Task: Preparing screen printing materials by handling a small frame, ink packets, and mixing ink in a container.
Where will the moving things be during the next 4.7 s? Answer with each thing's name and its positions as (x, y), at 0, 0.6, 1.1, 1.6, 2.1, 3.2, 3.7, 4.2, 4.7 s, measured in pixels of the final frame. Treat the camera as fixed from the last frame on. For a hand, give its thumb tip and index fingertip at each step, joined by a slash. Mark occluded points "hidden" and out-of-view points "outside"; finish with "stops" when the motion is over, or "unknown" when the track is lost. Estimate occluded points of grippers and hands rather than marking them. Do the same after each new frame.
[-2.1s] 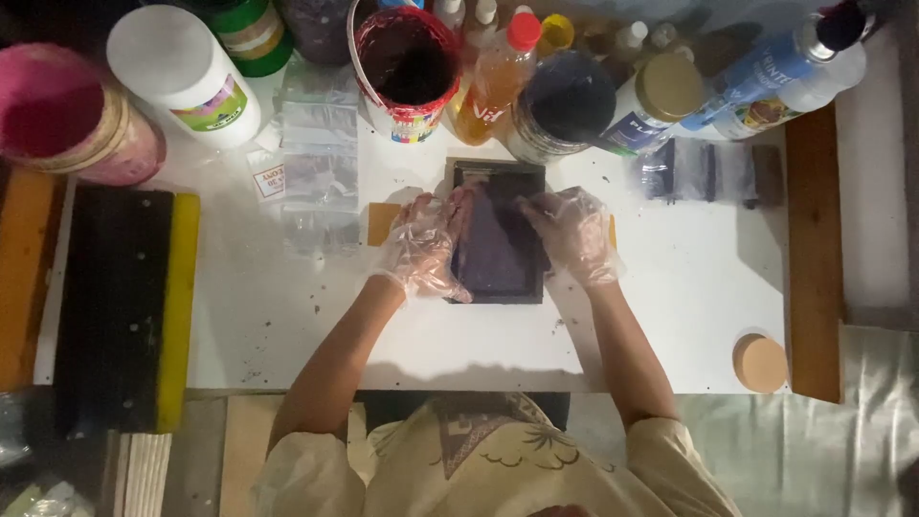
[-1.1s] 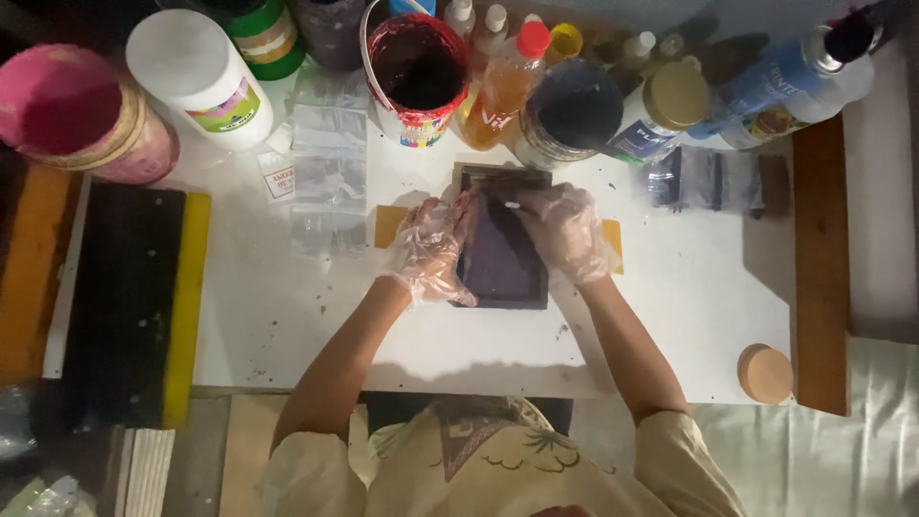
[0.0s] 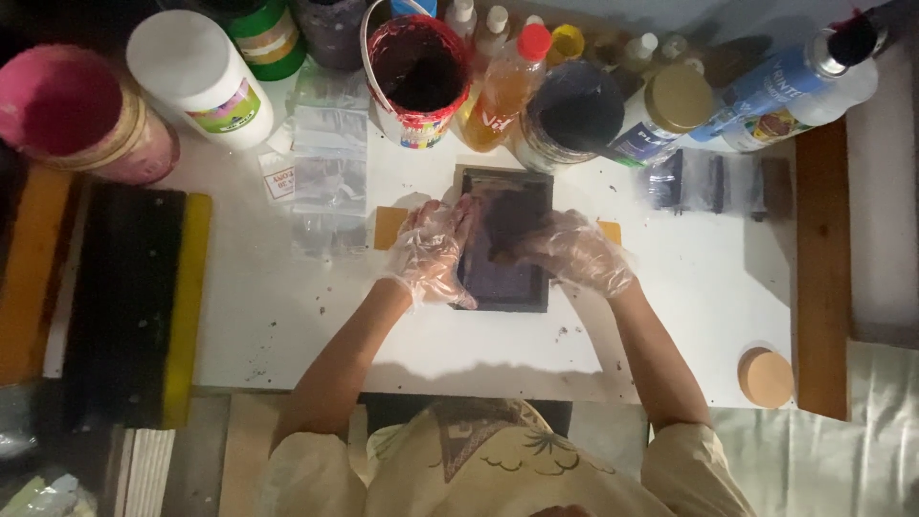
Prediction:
small ink-stained squeegee: (508, 254) (516, 224) (512, 270) (523, 220) (515, 282) (529, 285) (530, 214) (515, 260) (528, 212)
left hand: (459, 253)/(486, 215) (455, 272)/(484, 208) (472, 306)/(476, 208) (464, 274)/(486, 219) (473, 310)/(474, 214) (470, 305)/(472, 212) (477, 305)/(478, 216) (473, 303)/(478, 214) (471, 291)/(483, 221)
right hand: (511, 263)/(513, 267) (516, 233)/(517, 230) (512, 274)/(517, 275) (536, 224)/(540, 226) (520, 292)/(523, 284) (535, 295)/(541, 279) (516, 221)/(522, 210) (531, 277)/(528, 261) (524, 213)/(528, 208)

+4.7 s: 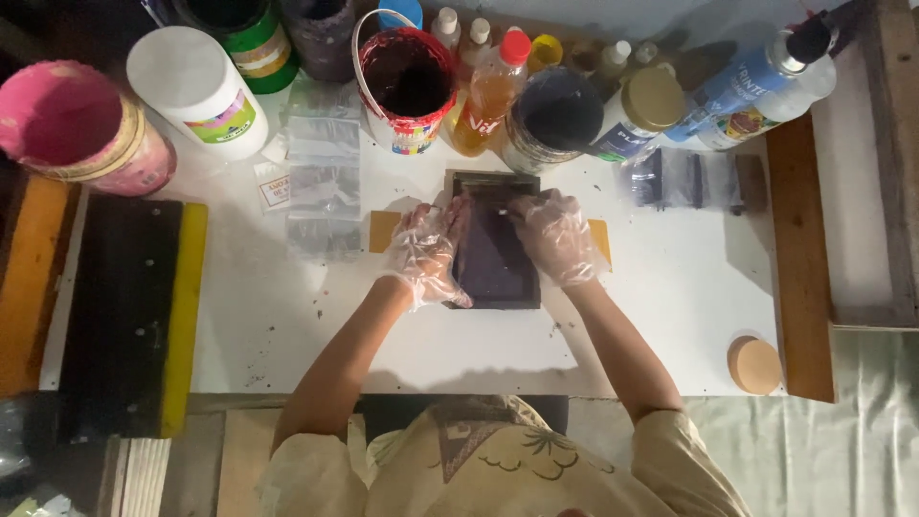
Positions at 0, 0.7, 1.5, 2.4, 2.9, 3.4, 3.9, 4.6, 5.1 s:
small ink-stained squeegee: (515, 211) (506, 278) (512, 220) (519, 221) (505, 257) (510, 292) (513, 295) stops
left hand: (463, 288)/(473, 220) (466, 305)/(467, 217) (473, 309)/(463, 217) (472, 309)/(463, 216) (475, 306)/(465, 210) (469, 308)/(462, 212) (467, 304)/(462, 214) (473, 302)/(458, 205) (438, 264)/(449, 242)
right hand: (512, 211)/(515, 207) (551, 262)/(553, 263) (502, 230)/(505, 221) (512, 228)/(515, 219) (512, 263)/(514, 260) (515, 295)/(509, 281) (506, 314)/(505, 298) (534, 274)/(542, 267) (529, 280)/(545, 274)

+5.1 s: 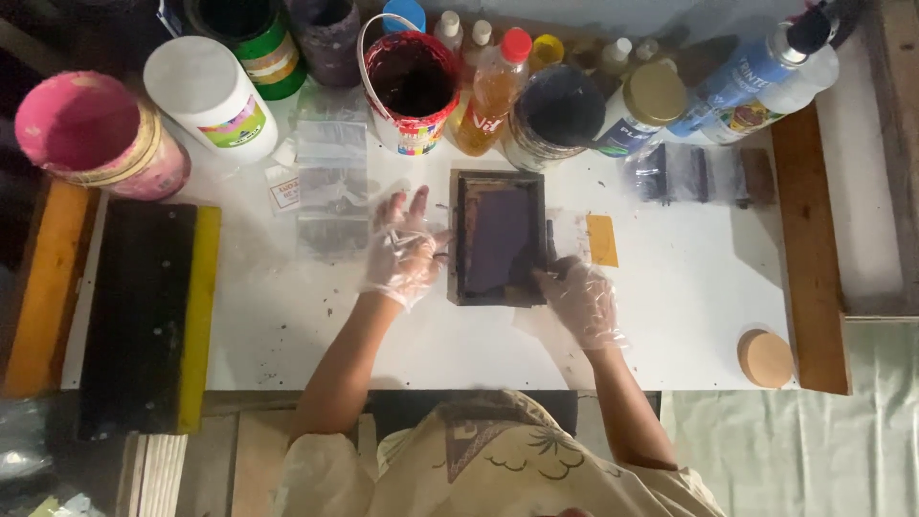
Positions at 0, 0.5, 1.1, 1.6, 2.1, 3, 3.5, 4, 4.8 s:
small dark screen printing frame: (501, 238) (500, 237) (502, 239) (550, 245) (520, 253) (446, 226) stops
left hand: (444, 261)/(454, 239) (442, 249)/(447, 216) (437, 253)/(436, 231) (441, 248)/(448, 238) (425, 243)/(412, 239) (424, 237)/(395, 233) (426, 244)/(390, 248) (412, 236)/(379, 247) (424, 268)/(406, 218)
right hand: (534, 275)/(550, 269) (529, 273)/(546, 275) (532, 269)/(547, 270) (577, 276)/(585, 283) (548, 282)/(560, 295) (467, 256)/(495, 257) (470, 257)/(496, 263) (484, 271)/(503, 271) (604, 127)/(607, 120)

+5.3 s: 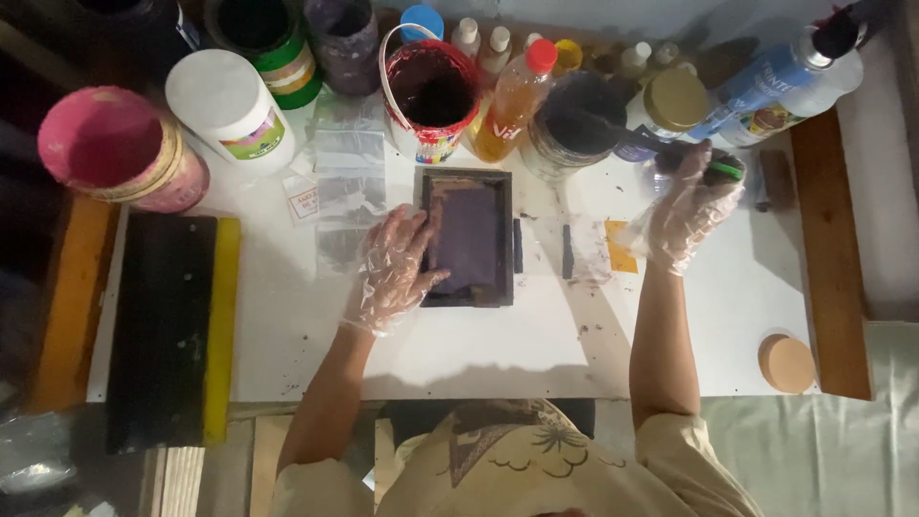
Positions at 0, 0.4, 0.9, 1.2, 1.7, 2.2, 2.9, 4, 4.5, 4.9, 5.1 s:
small ink-stained squeegee: (485, 294) (485, 294) (485, 294) (485, 294) (485, 294) (485, 294) (484, 288) (485, 226) (481, 234) (476, 246) (477, 263)
long ink spatula with green handle: (665, 148) (657, 200) (541, 222) (546, 222) (626, 210) (623, 151) (614, 152) stops
left hand: (448, 275)/(431, 225) (431, 259)/(427, 221) (427, 260)/(426, 225) (427, 260)/(427, 225) (431, 259)/(431, 225) (436, 264)/(432, 223) (463, 295)/(426, 210) (450, 311)/(428, 218) (432, 251)/(431, 215) (442, 254)/(431, 210) (455, 313)/(427, 221)
right hand: (709, 141)/(693, 152) (684, 220)/(712, 210) (582, 230)/(583, 217) (571, 224)/(588, 215) (685, 207)/(673, 217) (622, 152)/(639, 140) (476, 306)/(481, 291) (480, 235)/(488, 225) (473, 244)/(474, 229) (486, 258)/(489, 246) (485, 273)/(485, 269)

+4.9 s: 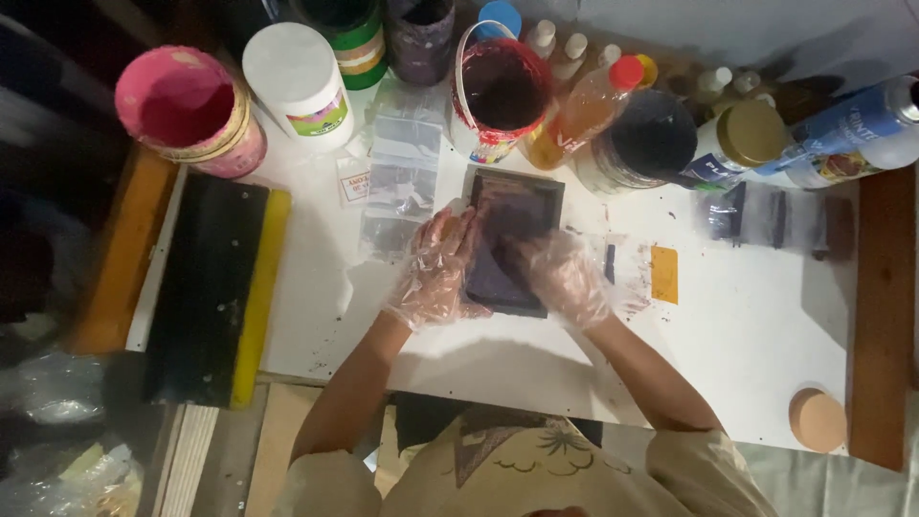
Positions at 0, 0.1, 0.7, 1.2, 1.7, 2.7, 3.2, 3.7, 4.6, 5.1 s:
small ink-stained squeegee: (514, 251) (514, 269) (519, 268) (518, 265) (529, 218) (515, 284) (535, 234) (520, 299) (517, 245) (526, 235)
left hand: (488, 259)/(486, 215) (490, 319)/(476, 224) (485, 318)/(475, 225) (485, 316)/(476, 222) (485, 317)/(477, 225) (487, 317)/(475, 227) (490, 281)/(485, 219) (488, 282)/(485, 219) (482, 251)/(488, 219) (489, 308)/(484, 223)
right hand: (523, 265)/(527, 254) (522, 282)/(522, 277) (505, 270)/(507, 263) (505, 269)/(508, 260) (520, 219)/(522, 213) (529, 278)/(504, 286) (534, 249)/(540, 246) (508, 303)/(519, 313) (518, 257)/(523, 260) (514, 244)/(533, 230)

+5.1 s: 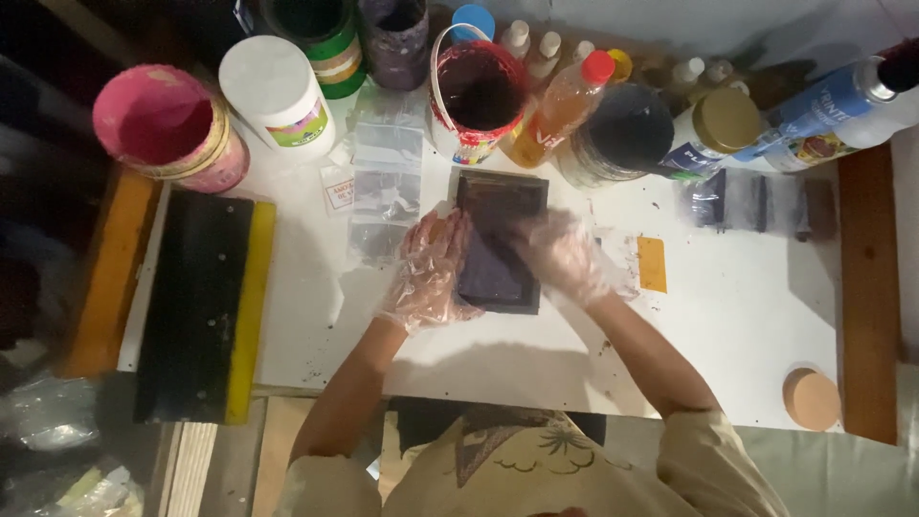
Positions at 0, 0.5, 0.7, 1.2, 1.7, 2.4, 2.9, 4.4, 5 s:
small ink-stained squeegee: (511, 233) (485, 243) (481, 269) (503, 289) (512, 217) (500, 285) (515, 244) (503, 293) (507, 303)
left hand: (479, 307)/(468, 223) (484, 307)/(466, 220) (483, 290)/(467, 220) (479, 276)/(472, 219) (477, 284)/(464, 219) (479, 269)/(471, 221) (478, 291)/(467, 219) (477, 312)/(464, 222) (473, 315)/(465, 227)
right hand: (500, 243)/(518, 227) (501, 246)/(511, 243) (492, 285)/(491, 281) (513, 291)/(510, 294) (511, 220)/(512, 215) (507, 288)/(516, 295) (509, 263)/(517, 257) (501, 304)/(500, 298) (507, 326)/(501, 320)

